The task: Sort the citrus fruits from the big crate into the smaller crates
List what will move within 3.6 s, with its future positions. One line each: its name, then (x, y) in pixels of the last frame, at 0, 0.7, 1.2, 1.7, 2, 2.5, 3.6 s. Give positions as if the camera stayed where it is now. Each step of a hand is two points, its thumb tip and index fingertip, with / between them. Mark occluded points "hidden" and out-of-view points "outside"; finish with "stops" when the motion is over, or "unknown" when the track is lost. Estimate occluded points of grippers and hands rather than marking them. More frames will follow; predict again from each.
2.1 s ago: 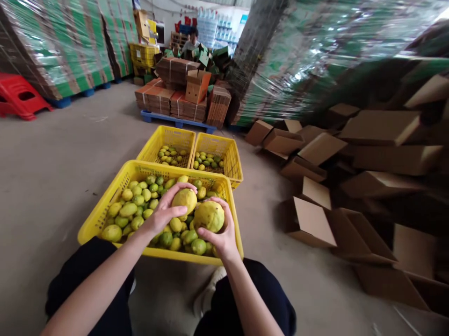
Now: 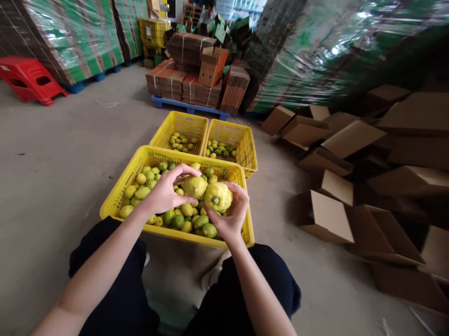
small smooth yellow lemon: (194, 187) (197, 195) (203, 182) (198, 186) (194, 188) (181, 183) (185, 188)
large bumpy yellow-green lemon: (218, 196) (217, 203) (227, 192) (221, 186) (226, 191) (225, 196) (219, 203)
left hand: (199, 200)/(199, 177) (203, 180)/(200, 189) (210, 196)/(199, 174) (192, 180)/(198, 171) (190, 173)/(200, 174) (181, 171)/(189, 173) (184, 180)/(195, 178)
right hand: (204, 204)/(228, 189) (222, 186)/(206, 197) (215, 198)/(238, 186) (229, 188)/(229, 179) (237, 184)/(223, 182) (228, 186)/(218, 184) (224, 189)/(215, 190)

